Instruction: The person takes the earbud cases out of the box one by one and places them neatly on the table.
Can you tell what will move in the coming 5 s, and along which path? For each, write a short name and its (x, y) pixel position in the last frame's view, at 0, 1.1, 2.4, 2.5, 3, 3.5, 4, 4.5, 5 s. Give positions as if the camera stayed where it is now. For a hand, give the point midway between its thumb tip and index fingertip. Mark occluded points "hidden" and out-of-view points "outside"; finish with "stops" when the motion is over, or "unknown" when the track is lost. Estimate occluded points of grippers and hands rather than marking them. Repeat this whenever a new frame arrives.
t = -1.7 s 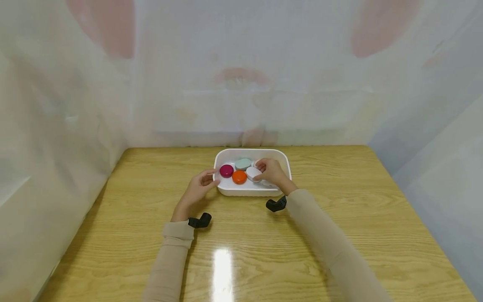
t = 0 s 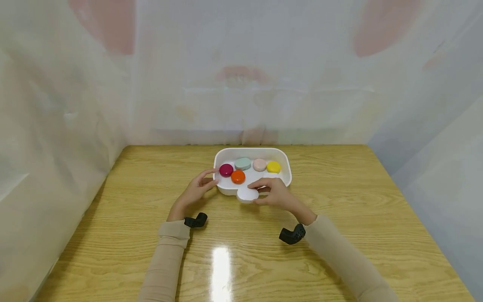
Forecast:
white oval earbud case: (248, 194) (232, 208) stops
orange round earbud case: (238, 177) (238, 177) (238, 177) (238, 177) (238, 178) (238, 178) (238, 174) (245, 170) (249, 181)
right hand: (249, 196) (233, 211) (236, 174) (235, 174) (234, 177) (234, 179) (236, 174) (243, 172) (249, 183)

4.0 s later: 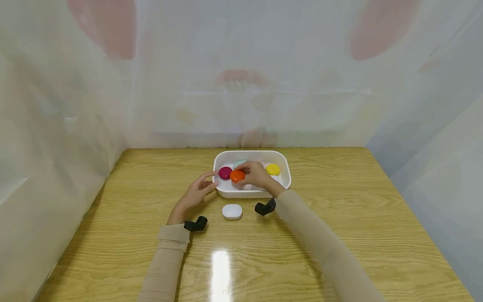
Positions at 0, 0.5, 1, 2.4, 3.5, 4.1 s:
orange round earbud case: (238, 176) (244, 173) (248, 183) (255, 211) stops
right hand: (235, 177) (242, 174) (248, 185) (252, 213) (254, 210) (253, 192)

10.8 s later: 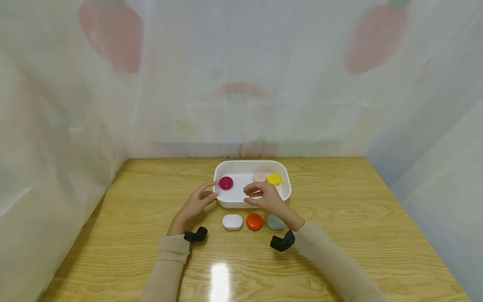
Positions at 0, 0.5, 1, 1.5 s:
right hand: (243, 197) (228, 190) (225, 181) (222, 181)

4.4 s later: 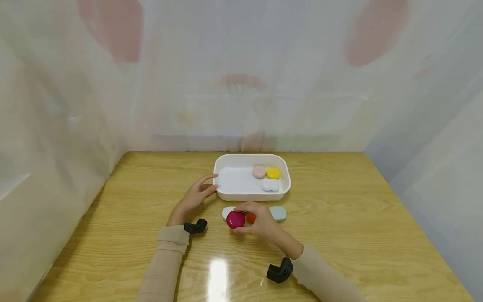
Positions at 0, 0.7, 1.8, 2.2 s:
magenta round earbud case: (235, 220) (231, 238) stops
right hand: (231, 223) (227, 243) (231, 230) (247, 191)

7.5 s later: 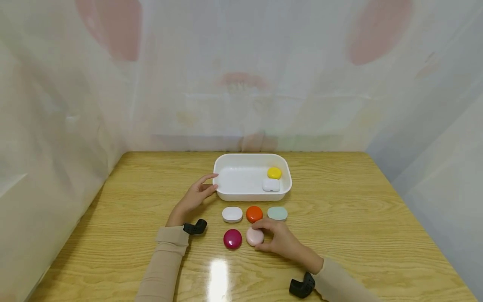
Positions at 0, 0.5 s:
right hand: (252, 240) (256, 229)

